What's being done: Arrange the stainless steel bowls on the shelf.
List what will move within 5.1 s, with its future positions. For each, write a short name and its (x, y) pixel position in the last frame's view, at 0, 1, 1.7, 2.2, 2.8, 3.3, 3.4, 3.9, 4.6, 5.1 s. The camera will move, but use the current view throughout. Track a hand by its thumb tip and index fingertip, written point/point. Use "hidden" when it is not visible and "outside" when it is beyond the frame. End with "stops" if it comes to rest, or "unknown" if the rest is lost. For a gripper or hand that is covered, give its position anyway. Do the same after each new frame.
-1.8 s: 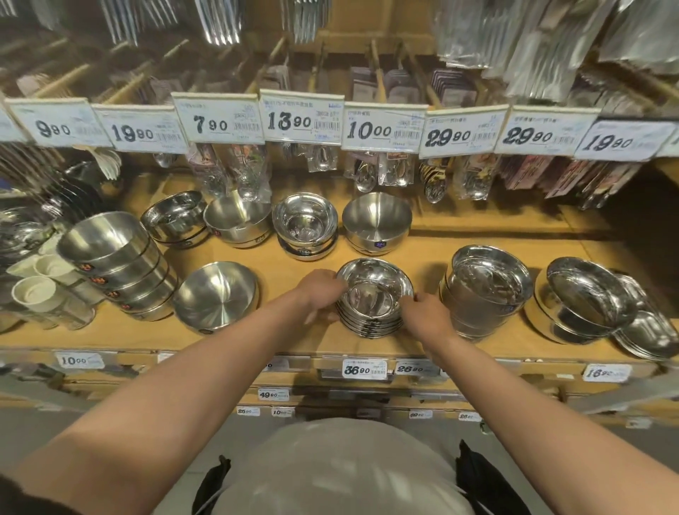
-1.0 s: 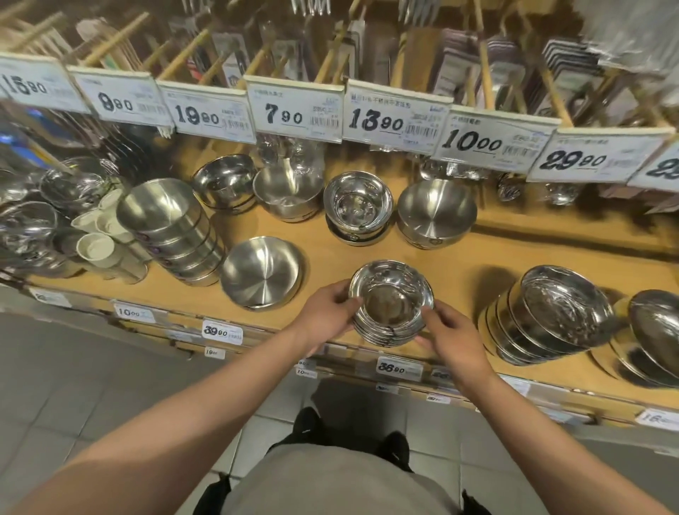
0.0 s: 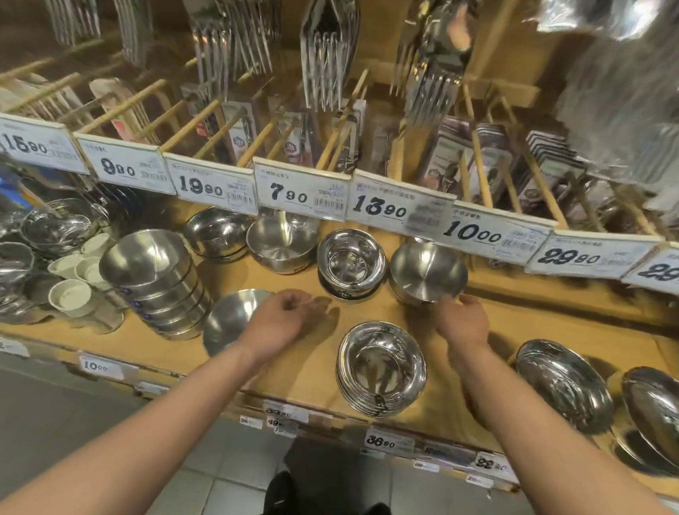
wide brushed steel bowl: (428, 272) (421, 294) (376, 280) (301, 293) (290, 299) (264, 297) (259, 300) (259, 302) (261, 304) (263, 299)
wide brushed steel bowl: (282, 241) (279, 240) (277, 283) (233, 321) (235, 321) (224, 331) (240, 347) stops
left hand: (315, 301)/(316, 303) (264, 252)/(260, 256) (265, 301)/(258, 298) (232, 339)/(226, 333) (237, 349)/(233, 348) (205, 323)/(201, 330) (202, 302)/(207, 321) (205, 310)/(211, 310) (206, 312)/(207, 300) (209, 322)/(209, 316)
right hand: (440, 290)/(448, 297) (427, 321)/(436, 319) (388, 312)/(394, 309) (306, 331)/(316, 316) (293, 329)/(301, 324) (261, 321)/(278, 317) (259, 321)/(278, 316) (277, 319)/(273, 304) (277, 317)/(275, 322) (284, 311)/(291, 323)

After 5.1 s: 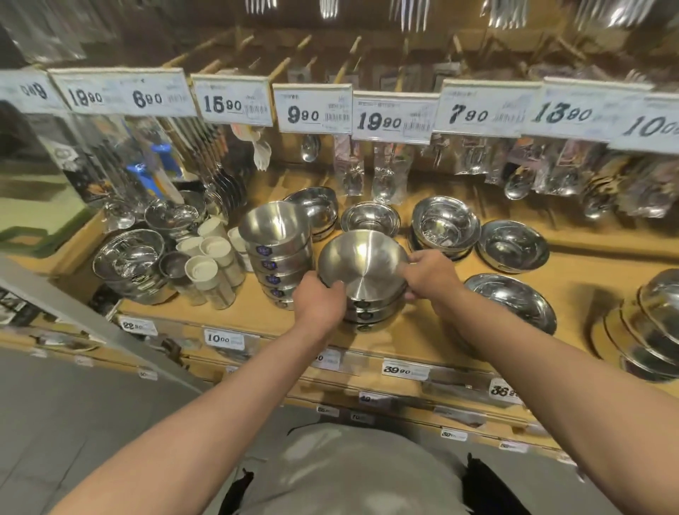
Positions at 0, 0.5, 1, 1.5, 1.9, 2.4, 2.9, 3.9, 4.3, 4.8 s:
wide brushed steel bowl: (363, 268) (362, 270) (363, 270) (364, 273) (365, 275) (367, 275) (369, 276) (372, 283) stops
left hand: (336, 280)/(330, 278) (331, 279)/(329, 284) (325, 283)/(331, 287) (330, 286)/(331, 289) (324, 271)/(324, 284) (324, 270)/(333, 269) (329, 268)/(348, 269) (257, 218)/(269, 214) (242, 204)/(255, 200) (279, 200)/(292, 193)
right hand: (400, 268)/(405, 281) (399, 267)/(396, 273) (404, 267)/(410, 276) (404, 264)/(413, 270) (399, 259)/(399, 273) (406, 254)/(386, 262) (410, 267)/(385, 272) (384, 237)/(383, 244) (386, 242)/(382, 242) (395, 216)/(395, 215)

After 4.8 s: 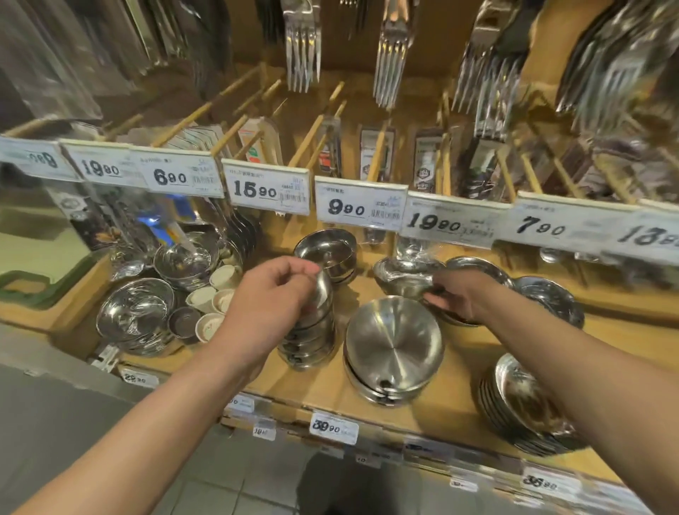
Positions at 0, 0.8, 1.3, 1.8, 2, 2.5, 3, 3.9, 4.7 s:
shallow shiny rimmed steel bowl: (408, 276) (497, 318) (496, 294) (412, 288) (402, 299) (479, 297) (583, 329) (570, 313) (564, 363)
shallow shiny rimmed steel bowl: (475, 276) (475, 276) (483, 282) (490, 287) (486, 284) (567, 312) (593, 366) (581, 340) (580, 387)
left hand: (308, 280)/(324, 276) (434, 314)/(436, 328) (465, 295)/(461, 303) (391, 309)/(399, 306) (383, 324)/(390, 317) (446, 315)/(448, 311) (543, 341)/(541, 345) (528, 294)/(517, 288) (526, 353)/(526, 347)
right hand: (424, 277)/(426, 279) (529, 335)/(524, 335) (573, 310)/(567, 316) (502, 294)/(508, 301) (504, 295)/(505, 299) (582, 338)/(571, 331) (643, 380)/(616, 373) (635, 373)/(626, 353) (629, 387)/(629, 383)

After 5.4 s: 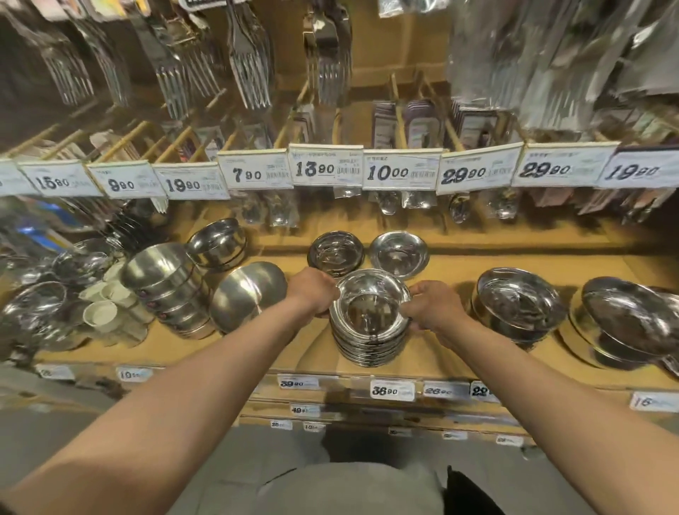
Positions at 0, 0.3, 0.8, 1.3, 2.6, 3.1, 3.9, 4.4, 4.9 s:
shallow shiny rimmed steel bowl: (399, 255) (399, 255) (399, 255) (399, 255) (399, 254) (399, 262) (388, 237) (368, 292) (371, 304)
deep polished steel bowl: (336, 253) (336, 253) (336, 253) (336, 253) (336, 252) (339, 261) (312, 232) (298, 246) (320, 273)
left hand: (337, 293)/(341, 297) (339, 293)/(340, 296) (340, 293)/(337, 300) (339, 305)/(337, 301) (318, 256)/(314, 258) (316, 260)/(318, 263) (286, 248)/(290, 242) (277, 263)/(273, 258) (300, 283)/(291, 281)
right hand: (398, 310)/(401, 307) (397, 312)/(396, 310) (402, 313)/(398, 316) (401, 300)/(408, 313) (413, 261)/(425, 274) (404, 269)/(402, 274) (404, 258)/(407, 258) (391, 305)/(394, 302) (395, 316)/(403, 319)

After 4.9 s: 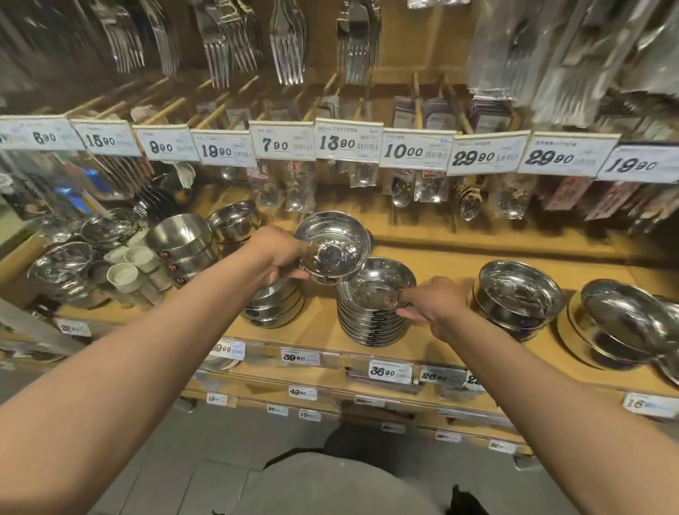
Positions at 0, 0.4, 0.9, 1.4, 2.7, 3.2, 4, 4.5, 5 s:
deep polished steel bowl: (332, 246) (343, 250) (488, 247) (553, 262) (534, 277) (534, 278) (550, 278) stops
left hand: (313, 254)/(305, 251) (321, 259)/(313, 250) (444, 248)/(448, 248) (508, 252)/(517, 254) (499, 277)/(494, 282) (497, 278)/(494, 282) (618, 300)/(624, 315) (592, 310)/(577, 315) (583, 315)/(574, 328)
right hand: (399, 297)/(407, 301) (402, 292)/(415, 298) (522, 245)/(516, 249) (584, 259)/(581, 271) (562, 267)/(572, 281) (560, 267)/(552, 279) outside (672, 330)/(661, 330) (664, 337)/(661, 348)

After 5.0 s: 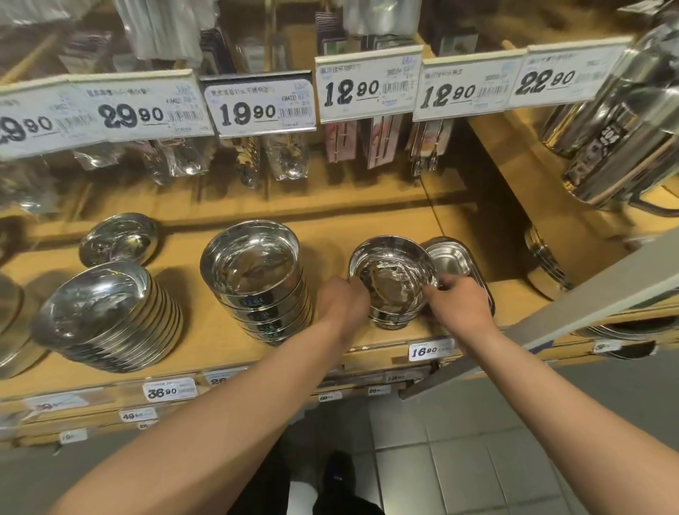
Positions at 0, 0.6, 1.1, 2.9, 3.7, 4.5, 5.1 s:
left hand: (350, 281)/(353, 292) (309, 305)/(319, 322) outside outside outside outside outside
right hand: (425, 284)/(426, 295) (412, 264)/(409, 248) (32, 367)/(47, 380) outside outside outside outside

